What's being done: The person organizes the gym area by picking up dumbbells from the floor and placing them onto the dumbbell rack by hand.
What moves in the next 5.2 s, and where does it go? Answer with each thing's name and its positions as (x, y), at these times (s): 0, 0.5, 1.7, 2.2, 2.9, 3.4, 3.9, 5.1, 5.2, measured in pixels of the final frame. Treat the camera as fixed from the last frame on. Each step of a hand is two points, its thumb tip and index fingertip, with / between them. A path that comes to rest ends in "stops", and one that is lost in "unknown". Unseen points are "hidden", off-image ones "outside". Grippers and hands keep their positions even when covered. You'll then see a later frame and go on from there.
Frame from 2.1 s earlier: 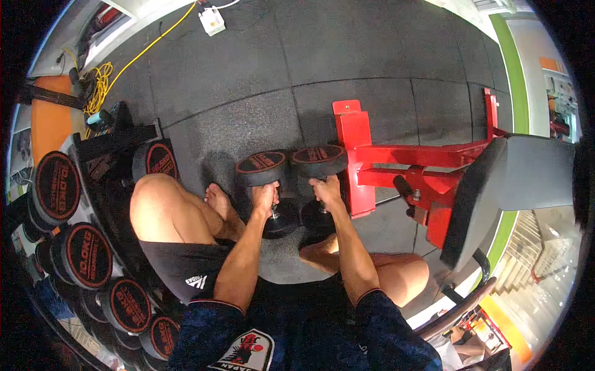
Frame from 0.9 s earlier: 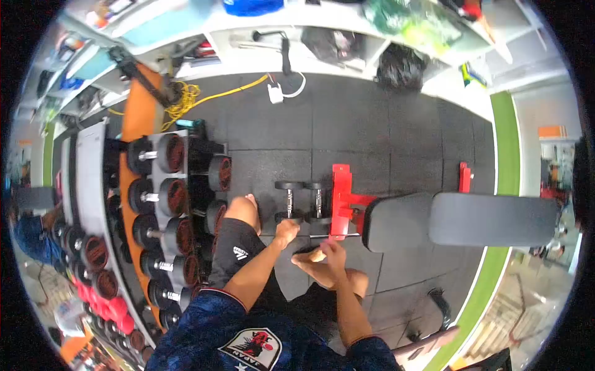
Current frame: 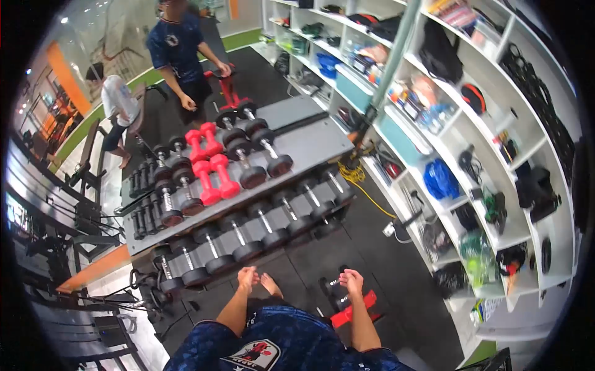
medium black dumbbell with chrome handle: (244, 162) (244, 162) (246, 169) (246, 171) (252, 163) (279, 207) (272, 257) (305, 304) (306, 302)
medium black dumbbell with chrome handle: (271, 152) (271, 152) (270, 151) (283, 156) (363, 237) (344, 303) (293, 368) (315, 321) (314, 318)
left hand: (254, 267)/(254, 269) (241, 225)/(242, 225) (248, 160)/(249, 163) (247, 161)/(250, 166) (258, 157)/(257, 160) (286, 211)/(282, 212) (278, 262)/(272, 265) (312, 304)/(309, 305) (313, 303)/(310, 304)
right hand: (348, 273)/(345, 270) (289, 211)/(288, 207) (261, 150)/(264, 152) (275, 155)/(279, 156) (355, 237)/(359, 240) (339, 295)/(338, 299) (293, 361)/(289, 362) (316, 315)/(315, 317) (316, 312)/(315, 314)

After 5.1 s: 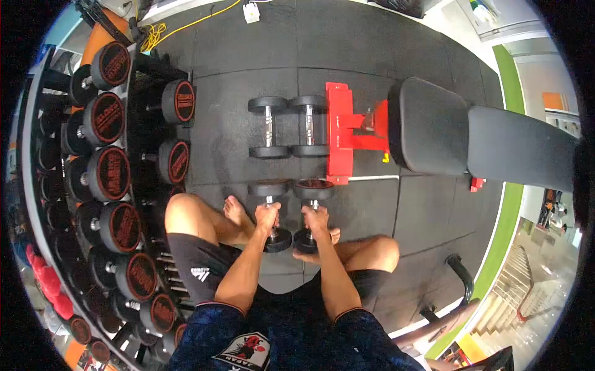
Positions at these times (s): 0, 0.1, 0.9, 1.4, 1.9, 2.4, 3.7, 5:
medium black dumbbell with chrome handle: (271, 215) (273, 207) (281, 185) stops
medium black dumbbell with chrome handle: (313, 215) (311, 207) (313, 183) stops
red dumbbell: (47, 275) (47, 275) (47, 275) (47, 275) (47, 275) (47, 275) (46, 274) (55, 264)
left hand: (279, 203)/(276, 211) (281, 196)/(279, 202) (287, 176)/(287, 183) (291, 177)/(287, 183) (272, 225)/(264, 211) (170, 364)/(168, 343) (152, 370)/(154, 366) (56, 289)/(57, 288)
right hand: (303, 208)/(307, 212) (302, 199)/(305, 202) (306, 175)/(308, 179) (308, 180)/(317, 175) (336, 235)/(331, 233) (373, 307)/(353, 297) (39, 283)/(36, 269) (52, 280)/(52, 274)

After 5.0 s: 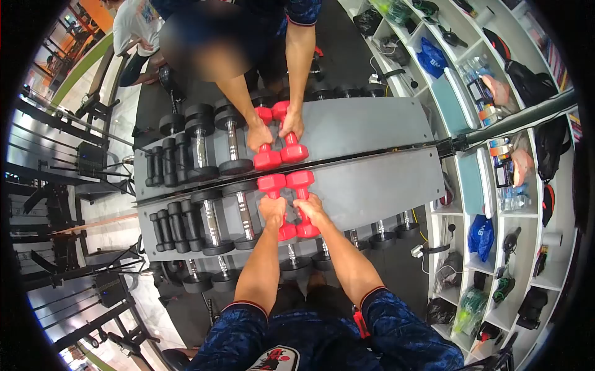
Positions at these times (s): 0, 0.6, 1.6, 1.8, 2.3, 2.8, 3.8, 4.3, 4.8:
red dumbbell: (277, 207) (275, 206) (311, 290) (321, 330) (337, 361) (331, 350) (324, 339) stops
red dumbbell: (304, 204) (351, 299) outside outside outside (316, 359) (323, 344) stops
left hand: (280, 202)/(279, 200) (281, 201)/(281, 199) (320, 296)/(320, 293) (327, 337)/(329, 335) (338, 368)/(342, 365) (331, 355)/(334, 353) (326, 342)/(328, 340) (318, 344)/(318, 337) (345, 360)/(341, 350)
right hand: (293, 203)/(297, 202) (344, 300)/(349, 292) outside outside outside (319, 357)/(317, 357) (324, 342)/(325, 343) (319, 346)/(325, 347) (329, 362)/(336, 363)

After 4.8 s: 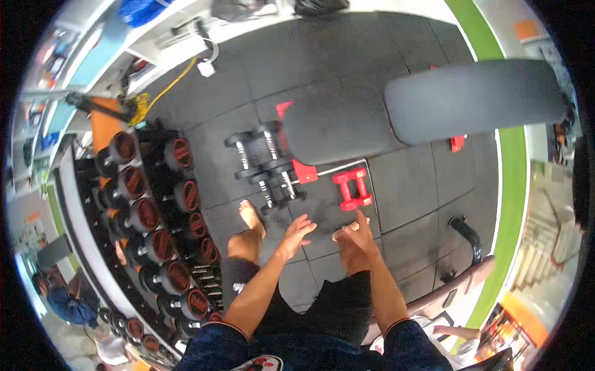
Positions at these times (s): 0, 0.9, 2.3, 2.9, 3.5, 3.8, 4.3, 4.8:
smaller black dumbbell with chrome handle: (136, 350) (136, 350) (143, 339) (142, 339) (145, 336) (141, 336) (134, 335) (173, 334)
smaller black dumbbell with chrome handle: (127, 326) (127, 326) (127, 326) (127, 326) (134, 315) (172, 304) (273, 338) (329, 348)
left hand: (314, 225)/(306, 216) (172, 322)/(168, 310) (138, 332)/(141, 334) (140, 336)/(141, 335) (141, 332)/(143, 332) (138, 330)/(140, 331) (133, 325)/(134, 331) (181, 324)/(179, 331)
right hand: (344, 229)/(357, 208) (272, 270)/(262, 256) (116, 325)/(114, 322) (128, 328)/(128, 326) (137, 319)/(136, 311) (169, 307)/(173, 298) (258, 335)/(266, 332) (316, 346)/(326, 344)

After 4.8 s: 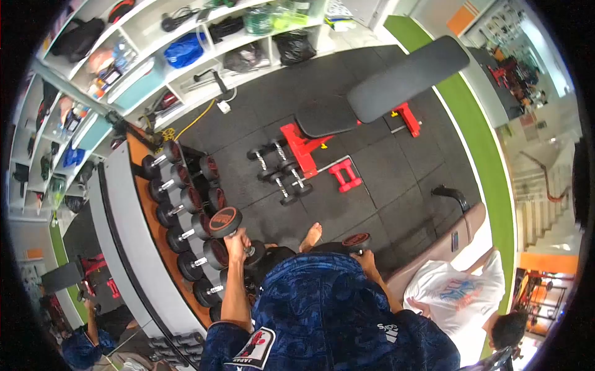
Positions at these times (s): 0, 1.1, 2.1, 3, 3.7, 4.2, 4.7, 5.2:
smaller black dumbbell with chrome handle: (237, 237) (315, 187) stops
smaller black dumbbell with chrome handle: (362, 257) (339, 183) (329, 183) stops
left hand: (244, 229)/(241, 236) (316, 189)/(316, 191) (319, 186)/(318, 188) (315, 198)/(311, 198) (255, 180)/(261, 183) (233, 255)/(237, 254) (219, 313)/(220, 305) (198, 351)/(199, 350)
right hand: (351, 255)/(359, 257) (332, 179)/(337, 180) (324, 179)/(327, 180) (329, 187)/(336, 178) (337, 194)/(337, 191) (318, 180)/(317, 179) (253, 218)/(252, 215) (191, 304)/(191, 301)

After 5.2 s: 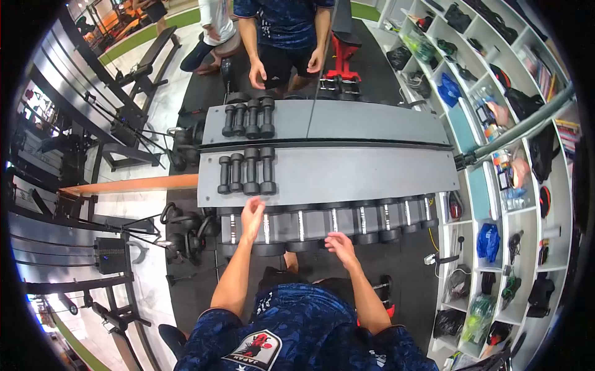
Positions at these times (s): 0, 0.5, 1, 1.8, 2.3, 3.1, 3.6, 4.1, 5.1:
small all-black dumbbell: (251, 172) (251, 170) (252, 171) (253, 173) (264, 181) (382, 311) (404, 281) (382, 267) (386, 268)
small all-black dumbbell: (268, 172) (268, 172) (268, 171) (343, 265) (345, 344) (382, 343) (405, 293) (387, 276) (386, 274)
left hand: (263, 202)/(260, 198) (257, 162)/(243, 156) (257, 161)/(246, 162) (261, 166)/(245, 162) (274, 178)/(264, 175) (389, 315)/(386, 312) (408, 285)/(406, 281) (383, 271)/(382, 259) (376, 273)/(382, 261)
right hand: (331, 238)/(329, 234) (295, 201)/(293, 198) (262, 165)/(274, 166) (331, 262)/(343, 263) (345, 338)/(345, 343) (387, 336)/(382, 336) (407, 289)/(403, 290) (388, 273)/(385, 276) (373, 282)/(375, 280)

